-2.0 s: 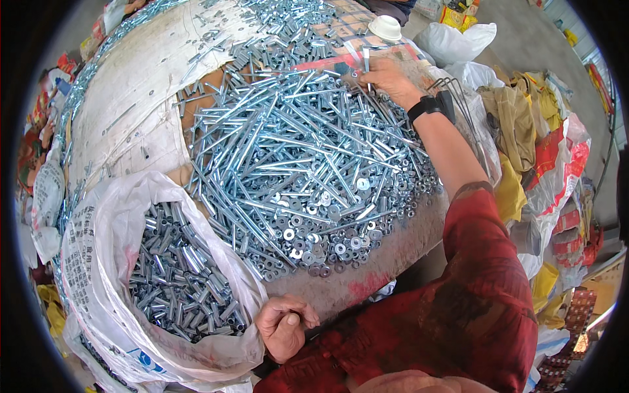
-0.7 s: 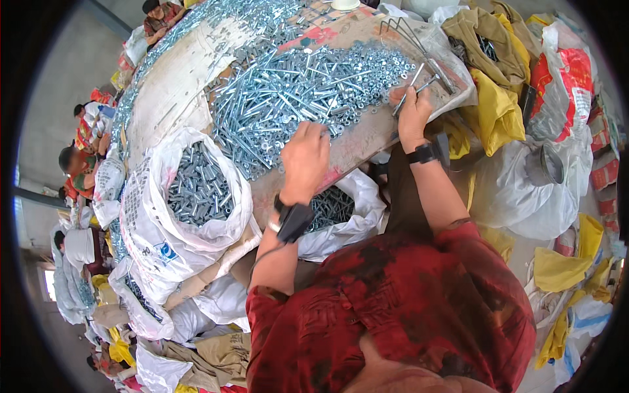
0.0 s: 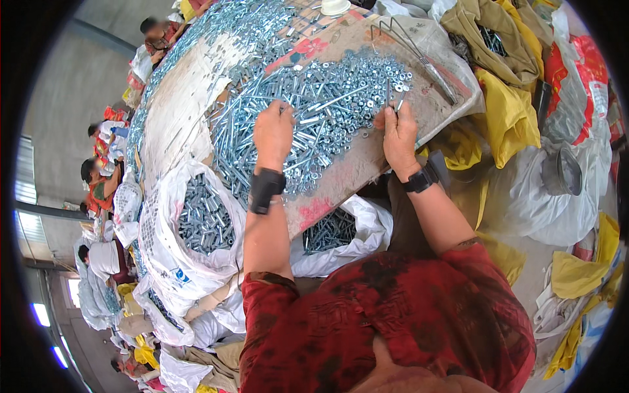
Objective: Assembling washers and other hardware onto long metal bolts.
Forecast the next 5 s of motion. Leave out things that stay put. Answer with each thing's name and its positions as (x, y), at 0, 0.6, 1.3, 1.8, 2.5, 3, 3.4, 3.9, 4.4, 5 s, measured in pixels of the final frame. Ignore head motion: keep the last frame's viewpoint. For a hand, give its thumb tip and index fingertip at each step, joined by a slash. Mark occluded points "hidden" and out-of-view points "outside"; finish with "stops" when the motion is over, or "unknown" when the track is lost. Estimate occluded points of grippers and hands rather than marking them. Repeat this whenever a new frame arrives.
long metal bolt: (401, 100) (402, 105) (400, 105) (395, 104) (356, 105) hidden hidden hidden (309, 203) (366, 197)
handful of short metal sleeves: hidden hidden (302, 60) (272, 128) (234, 263) (185, 310) (160, 336) (133, 363) (216, 317) (311, 235)
left hand: (289, 110)/(289, 109) (316, 70)/(304, 70) (305, 49)/(308, 55) (341, 57)/(333, 58) (226, 256)/(232, 247) (294, 161)/(289, 153) (284, 156)/(282, 156) (122, 361)/(124, 355) (203, 310)/(207, 304) (304, 223)/(319, 214)
right hand: (388, 108)/(387, 109) (389, 113)/(386, 113) (387, 114)/(386, 115) (384, 113)/(382, 115) (364, 109)/(368, 107) (331, 161)/(343, 155) (333, 161)/(343, 154) (347, 149)/(359, 141) (320, 207)/(326, 205) (356, 223)/(362, 230)

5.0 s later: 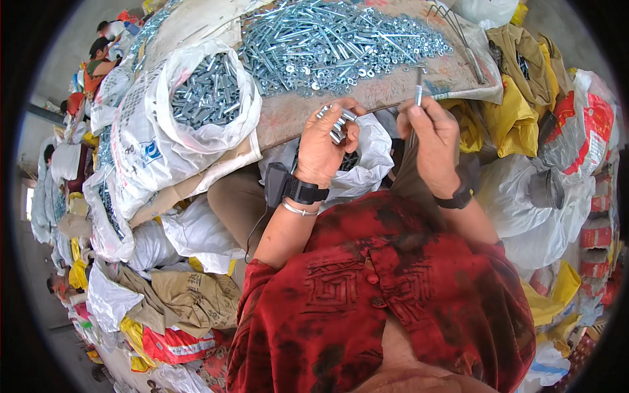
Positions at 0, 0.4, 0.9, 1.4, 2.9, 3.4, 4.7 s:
long metal bolt: (419, 88) (394, 100) (361, 122) (323, 139) (308, 103) (320, 104) (342, 108)
handful of short metal sleeves: (336, 123) (329, 127) (321, 129) (299, 131) (310, 123) (320, 130) (333, 138)
left hand: (337, 104)/(353, 104) (334, 120)/(342, 121) (328, 127)/(334, 129) (303, 121)/(313, 121) (322, 119)/(326, 125) (334, 127)/(336, 132) (348, 141)/(347, 143)
right hand: (401, 110)/(400, 124) (396, 95)/(392, 96) (377, 108)/(370, 111) (321, 163)/(318, 131) (346, 91)/(347, 87) (347, 101)/(352, 93) (377, 75)/(379, 68)

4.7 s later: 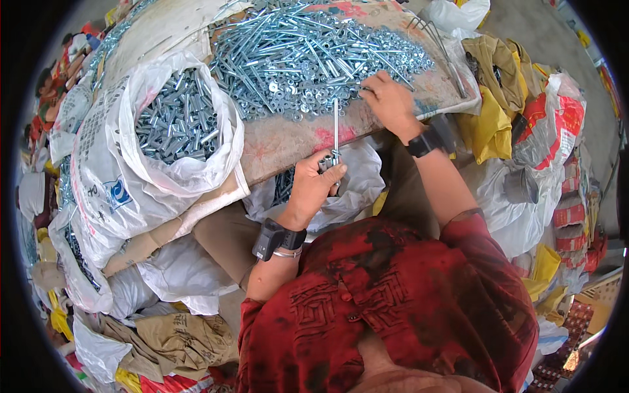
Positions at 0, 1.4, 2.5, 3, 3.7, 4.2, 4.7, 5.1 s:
long metal bolt: (336, 130) (336, 131) (359, 138) (329, 111) (329, 117) (352, 138) hidden hidden
handful of short metal sleeves: (327, 163) (326, 164) (337, 163) (312, 153) (310, 155) (335, 168) (312, 160) (300, 161)
small metal nut: hidden hidden (379, 114) (321, 136) (323, 141) hidden hidden hidden
left hand: (345, 166)/(343, 168) (346, 165)/(343, 166) (346, 170)/(336, 162) (332, 159)/(328, 153) (330, 157)/(324, 159) (339, 165)/(331, 156) (324, 159)/(320, 154) (294, 142)/(309, 145)
right hand: (365, 91)/(367, 84) (431, 98)/(428, 96) (384, 118)/(379, 116) (321, 142)/(307, 133) (365, 105)/(352, 107) (339, 134)/(349, 147) (356, 93)/(359, 85) (357, 83)/(361, 76)

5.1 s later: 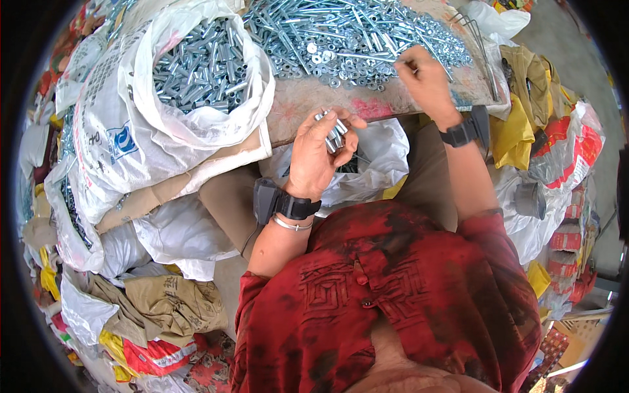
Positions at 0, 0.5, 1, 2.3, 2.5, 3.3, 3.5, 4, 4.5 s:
long metal bolt: (371, 58) (407, 100) (402, 104) (346, 114) (342, 114) (368, 114) (384, 132) (384, 121) (369, 111)
handful of short metal sleeves: (333, 132) (328, 128) (337, 130) (351, 149) (348, 149) (354, 145) (358, 146) (366, 150) (358, 145)
flat metal washer: hidden hidden hidden hidden hidden hidden (404, 112) (374, 139) (365, 132)
left hand: (330, 111)/(345, 118) (318, 110)/(336, 115) (362, 131)/(358, 126) (361, 128)/(363, 138) (360, 129)/(360, 137) (368, 151)/(361, 146) (369, 159)/(360, 152) (376, 157)/(369, 152) (375, 152)/(372, 151)
right hand: (400, 65)/(405, 59) (456, 89)/(442, 87) (461, 90)/(443, 86) (406, 80)/(400, 75) (385, 88)/(387, 83) (392, 86)/(399, 85) (410, 104)/(410, 107) (411, 77)/(411, 73) (414, 69)/(420, 66)

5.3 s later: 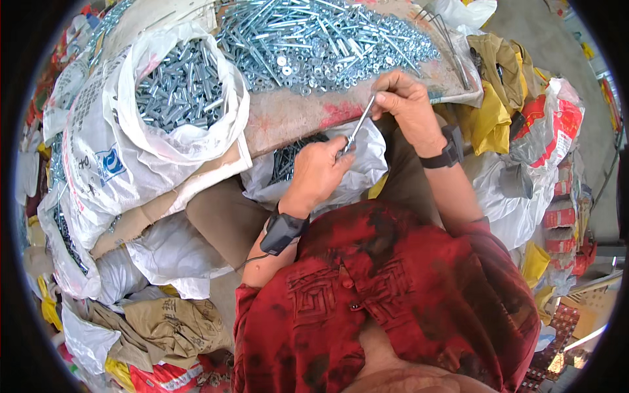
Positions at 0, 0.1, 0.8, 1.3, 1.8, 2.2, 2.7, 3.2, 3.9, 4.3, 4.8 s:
long metal bolt: (360, 123) (353, 118) (362, 111) (321, 118) (367, 113) (378, 139) hidden hidden hidden hidden hidden
long metal bolt: hidden hidden hidden hidden hidden hidden hidden (392, 60) (335, 116) (296, 123) (303, 114)
handful of short metal sleeves: (341, 154) (337, 149) (338, 145) (338, 149) (337, 154) (336, 158) (307, 138) (309, 140) (288, 143) hidden hidden
small metal nut: (374, 95) (365, 92) (352, 127) hidden hidden hidden hidden hidden hidden hidden hidden
left hand: (350, 161)/(348, 151) (346, 153)/(339, 144) (351, 152)/(342, 148) (324, 130)/(315, 128) (353, 145)/(341, 144) (348, 164)/(347, 157) (313, 124)/(317, 119) (298, 116)/(318, 118) (277, 118)/(291, 123) (312, 126)/(324, 137) (328, 128)/(331, 135)
right hand: (377, 96)/(378, 93) (374, 92)/(372, 87) (346, 125)/(343, 124) (358, 95)/(331, 97) (354, 108)/(364, 121) (357, 141)/(366, 150) (356, 69)/(351, 66) (384, 66)/(385, 56) (371, 108)/(365, 106) (323, 150)/(333, 155) (348, 83)/(352, 80)

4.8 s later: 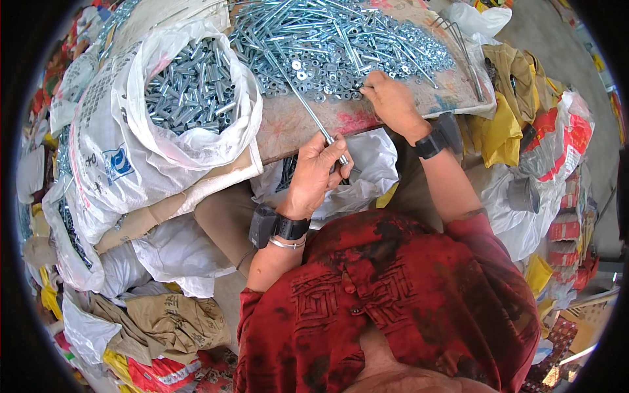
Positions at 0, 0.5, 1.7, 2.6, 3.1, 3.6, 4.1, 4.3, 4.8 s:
long metal bolt: (316, 123) (322, 125) (381, 150) (359, 125) (361, 127) (376, 129) (378, 134) (375, 133) (364, 122)
flat metal washer: hidden hidden (374, 156) (351, 144) (353, 145) (362, 151) (361, 151) (356, 151) hidden
small metal nut: hidden hidden hidden hidden (402, 84) (395, 105) (399, 113) (396, 115) hidden
left hand: (341, 138)/(344, 145) (345, 142)/(344, 149) (357, 164)/(349, 160) (350, 164)/(346, 156) (351, 165)/(347, 156) (359, 168)/(354, 161) (356, 168)/(348, 161) (351, 165)/(344, 159) (354, 159)/(347, 151)
right hand: (362, 91)/(366, 88) (355, 101)/(363, 92) (404, 131)/(381, 137) (394, 86)/(403, 82) (399, 86)/(400, 82) (395, 113)/(395, 111) (401, 115)/(398, 112) (399, 119)/(397, 113) (350, 142)/(344, 139)

